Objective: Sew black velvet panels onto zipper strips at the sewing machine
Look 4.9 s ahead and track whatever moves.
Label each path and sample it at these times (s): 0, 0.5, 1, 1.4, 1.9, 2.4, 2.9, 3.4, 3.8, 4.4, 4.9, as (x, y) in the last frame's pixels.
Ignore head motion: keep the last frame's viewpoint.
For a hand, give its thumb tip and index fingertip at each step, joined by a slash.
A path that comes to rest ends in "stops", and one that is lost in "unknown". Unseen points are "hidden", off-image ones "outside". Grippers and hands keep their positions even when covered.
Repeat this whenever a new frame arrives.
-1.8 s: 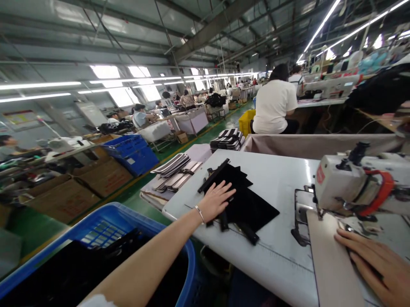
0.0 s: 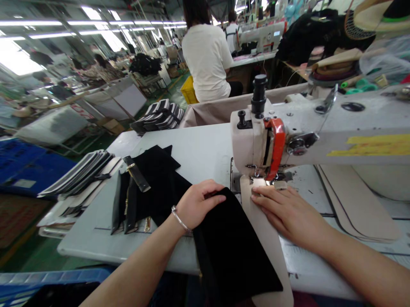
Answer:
black velvet zipper panel: (232, 246) (235, 238) (238, 237) (237, 233) (236, 225) (235, 230) (236, 233) (234, 230) (235, 215) (235, 214) (235, 218)
beige rounded strip: (268, 235) (273, 242) (272, 242) (273, 240) (273, 239) (272, 239) (271, 239) (269, 236) (268, 228) stops
left hand: (226, 196)/(228, 197) (247, 185)/(247, 184) (247, 182)/(249, 180) (249, 202)/(254, 195) (261, 294)/(270, 285) (250, 198)/(254, 185) (251, 200)/(254, 187) (250, 198)/(253, 187) (262, 253)/(263, 226) (259, 271)/(266, 267) (256, 224)/(261, 208)
right hand: (265, 210)/(250, 200) (264, 208)/(252, 195) (265, 208)/(253, 194) (272, 215)/(254, 205) (275, 244)/(259, 227) (277, 245)/(259, 229) (279, 247)/(259, 230) (279, 242)/(258, 228) (284, 253)/(267, 236) (296, 268)/(269, 247) (295, 263)/(265, 250)

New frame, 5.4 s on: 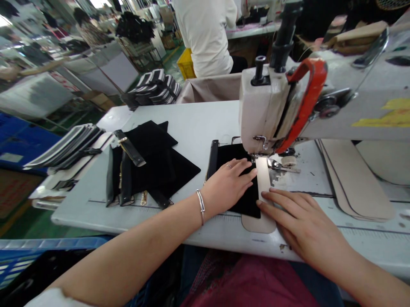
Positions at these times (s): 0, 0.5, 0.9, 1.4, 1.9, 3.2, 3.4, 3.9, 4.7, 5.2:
black velvet zipper panel: (233, 179) (236, 176) (233, 167) (231, 153) (230, 141) (229, 138) (227, 136) (222, 98) hidden hidden
beige rounded strip: (264, 186) (264, 186) (263, 176) (262, 167) (262, 162) (262, 162) (259, 162) hidden hidden hidden
beige rounded strip: (355, 179) (355, 179) (355, 179) (355, 179) (355, 179) (355, 179) (355, 179) (363, 170) (266, 222) (262, 220)
left hand: (252, 184)/(258, 174) (254, 218)/(259, 218) (251, 209)/(257, 210) (249, 185)/(254, 186) (248, 169)/(252, 171) (243, 164)/(250, 168) (245, 165)/(252, 167) (236, 157)/(244, 151) (243, 184)/(250, 177) (241, 181)/(252, 175)
right hand: (281, 218)/(259, 205) (280, 226)/(263, 216) (277, 219)/(259, 208) (270, 200)/(257, 190) (265, 188)/(256, 174) (261, 185)/(254, 175) (308, 184)/(300, 179) (346, 180)/(355, 162) (280, 197)/(256, 187) (279, 197)/(255, 184)

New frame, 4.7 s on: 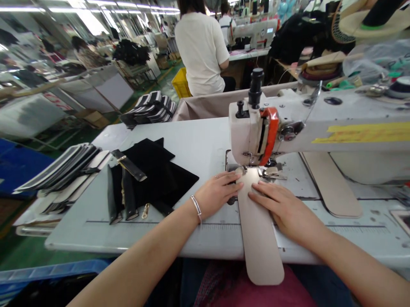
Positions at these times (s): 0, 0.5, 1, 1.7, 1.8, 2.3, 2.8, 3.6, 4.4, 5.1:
black velvet zipper panel: (155, 172) (155, 172) (154, 179) (225, 213) (224, 215) (237, 229) (232, 226) (234, 220) (232, 213) (230, 217)
left hand: (238, 193)/(245, 186) (236, 190)/(246, 185) (143, 179)/(153, 170) (224, 178)/(226, 172) (230, 176)/(228, 171) (241, 180)/(239, 179) (240, 175)/(240, 177) (242, 171)/(242, 173) (249, 239)/(254, 233) (244, 190)/(249, 182)
right hand: (273, 204)/(250, 195) (271, 203)/(249, 193) (270, 205)/(252, 196) (256, 198)/(245, 188) (257, 198)/(246, 188) (257, 197)/(246, 187) (257, 197)/(247, 185) (256, 197)/(247, 182) (262, 219)/(248, 203) (260, 216)/(249, 203)

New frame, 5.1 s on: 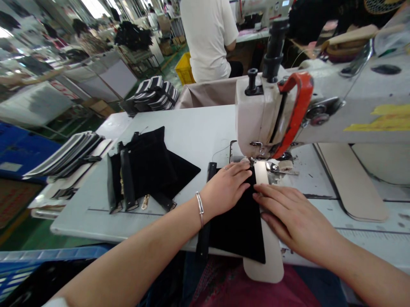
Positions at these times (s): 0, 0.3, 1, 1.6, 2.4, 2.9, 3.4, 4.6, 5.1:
black velvet zipper panel: (233, 213) (233, 210) (233, 200) (232, 184) (230, 166) (230, 156) (228, 146) (225, 141) (216, 99)
beige rounded strip: (268, 222) (267, 216) (265, 209) (263, 190) (262, 176) (260, 169) (260, 167) (258, 166) hidden
left hand: (250, 184)/(255, 176) (249, 178)/(254, 172) (253, 252)/(260, 249) (250, 205)/(260, 194) (251, 206)/(254, 203) (250, 192)/(253, 191) (249, 178)/(251, 178) (250, 172)/(252, 170) (240, 158)/(240, 154)
right hand: (266, 213)/(254, 198) (265, 207)/(252, 193) (284, 259)/(260, 245) (277, 239)/(257, 227) (273, 216)/(257, 204) (270, 205)/(256, 194) (264, 193)/(254, 180) unknown

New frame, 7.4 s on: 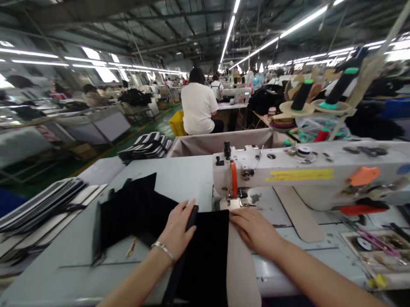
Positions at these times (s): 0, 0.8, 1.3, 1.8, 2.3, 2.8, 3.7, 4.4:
black velvet zipper panel: (204, 254) (222, 263) (225, 258) (215, 246) (215, 251) (216, 251) (213, 254) (215, 255)
beige rounded strip: (240, 260) (249, 259) (248, 257) (243, 254) (245, 256) (244, 252) stops
left hand: (200, 217)/(202, 202) (223, 207)/(224, 208) (223, 205)/(225, 206) (234, 287)/(237, 267) (224, 228)/(229, 217) (226, 219)/(229, 209) stops
right hand: (237, 227)/(227, 221) (240, 227)/(229, 217) (240, 227)/(229, 214) (242, 231)/(229, 223) (244, 240)/(231, 228) (251, 244)/(232, 229) (262, 276)/(231, 251) (241, 231)/(231, 218)

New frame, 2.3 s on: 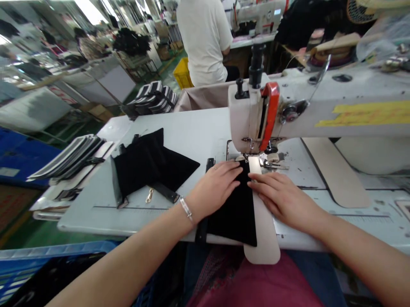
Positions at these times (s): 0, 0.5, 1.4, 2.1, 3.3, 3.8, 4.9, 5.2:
black velvet zipper panel: (229, 205) (230, 204) (227, 206) (229, 207) (232, 209) (233, 205) (230, 192) (229, 192)
beige rounded strip: (263, 213) (263, 211) (261, 215) (261, 213) (264, 211) (263, 208) (259, 201) (259, 201)
left hand: (240, 185)/(246, 175) (242, 176)/(245, 166) (241, 173)/(246, 166) (242, 175)/(247, 168) (244, 177)/(248, 171) (243, 174)/(249, 170) (247, 239)/(255, 235) (248, 240)/(254, 237)
right hand: (262, 197)/(247, 185) (270, 202)/(248, 186) (280, 231)/(247, 207) (259, 189)/(248, 175) (260, 186)/(248, 173) (261, 185)/(249, 172) (277, 237)/(262, 226) (275, 243)/(256, 229)

